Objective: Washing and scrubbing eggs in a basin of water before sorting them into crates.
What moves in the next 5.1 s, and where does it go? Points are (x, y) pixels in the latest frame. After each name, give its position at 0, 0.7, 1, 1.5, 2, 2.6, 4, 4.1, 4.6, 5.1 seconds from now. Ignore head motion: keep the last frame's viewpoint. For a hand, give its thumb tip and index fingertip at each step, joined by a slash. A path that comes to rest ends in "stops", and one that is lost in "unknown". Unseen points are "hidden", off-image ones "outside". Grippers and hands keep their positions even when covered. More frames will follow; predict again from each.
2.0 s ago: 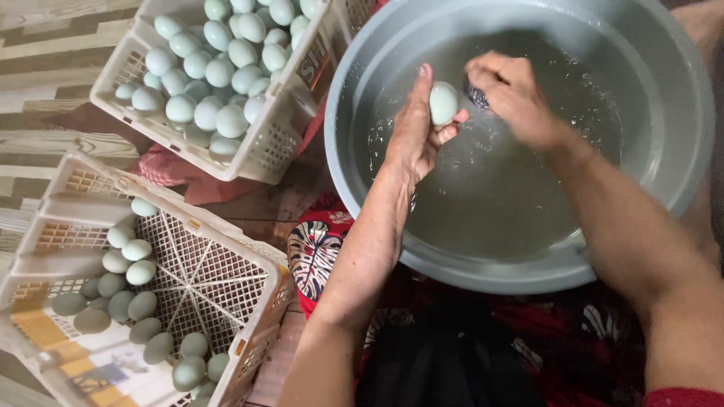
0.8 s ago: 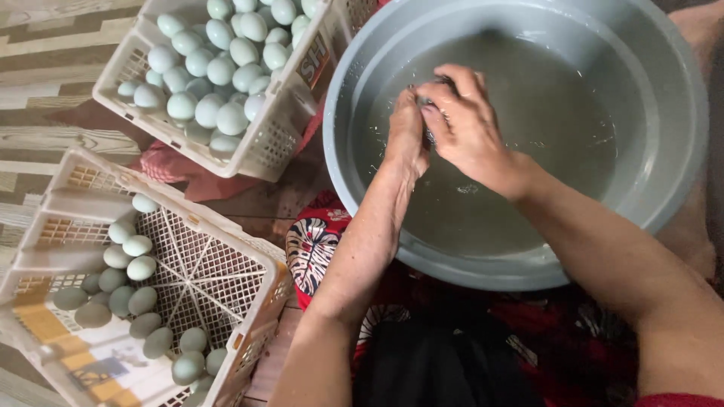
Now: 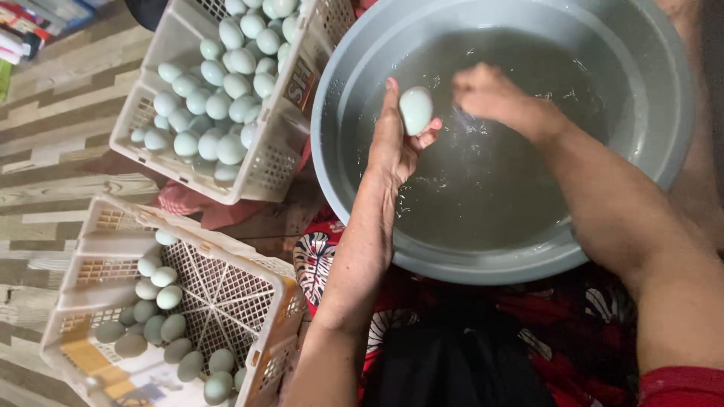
pale blue-green egg: (415, 110) (433, 129) (420, 117) (417, 116) (417, 116) (409, 126) (417, 111) (410, 108) (427, 114) (417, 109)
steel wool scrubber: (465, 115) (439, 106) hidden hidden hidden (421, 82) (452, 92) (420, 111) (425, 105) (431, 99)
left hand: (386, 83)/(421, 95) (415, 88)/(440, 104) (388, 81)/(428, 90) (395, 90)/(425, 103) (386, 87)/(420, 95) (399, 93)/(423, 100) (391, 91)/(422, 100) (393, 91)/(420, 97) (406, 88)/(427, 102) (396, 88)/(414, 95)
right hand: (457, 96)/(454, 96) (433, 88)/(428, 95) (464, 123)/(465, 122) (421, 94)/(414, 84) (477, 116)/(474, 118) (410, 94)/(405, 89) (439, 88)/(432, 80) (419, 101)/(409, 87) (435, 74)/(431, 75) (423, 84)/(413, 75)

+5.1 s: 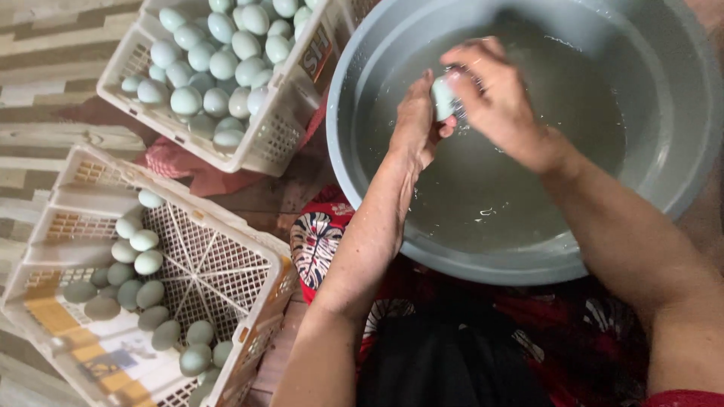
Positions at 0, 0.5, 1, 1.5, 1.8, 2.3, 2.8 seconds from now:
pale blue-green egg: (443, 98) (450, 114) (435, 95) (442, 113) (436, 97) (449, 101) (454, 101)
steel wool scrubber: (464, 88) hidden hidden hidden hidden hidden (501, 77)
left hand: (425, 72)/(442, 83) (439, 83)/(453, 95) (414, 70)/(442, 82) (431, 80)/(449, 91) (422, 73)/(440, 85) (445, 76)/(443, 83) (474, 101)/(455, 81)
right hand: (458, 71)/(449, 59) (461, 77)/(457, 76) (455, 76)/(455, 57) (454, 74)/(454, 78) (506, 109)/(503, 110) (521, 107)/(524, 90) (492, 64)/(488, 49)

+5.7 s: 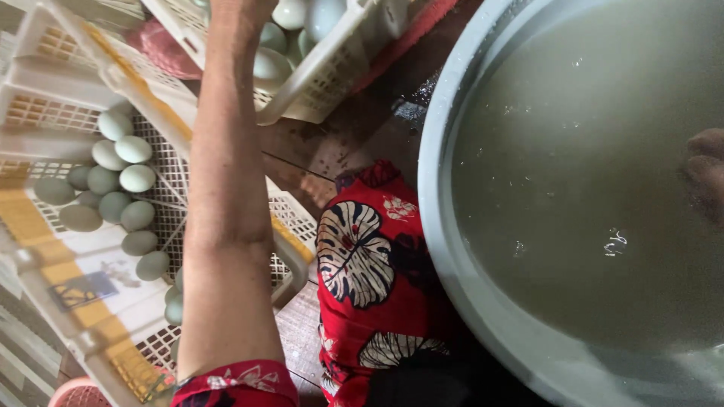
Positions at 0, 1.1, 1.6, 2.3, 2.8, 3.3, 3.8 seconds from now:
pale blue-green egg: (175, 310) (175, 310) (198, 272) (213, 204) (432, 203) (712, 200) (622, 172)

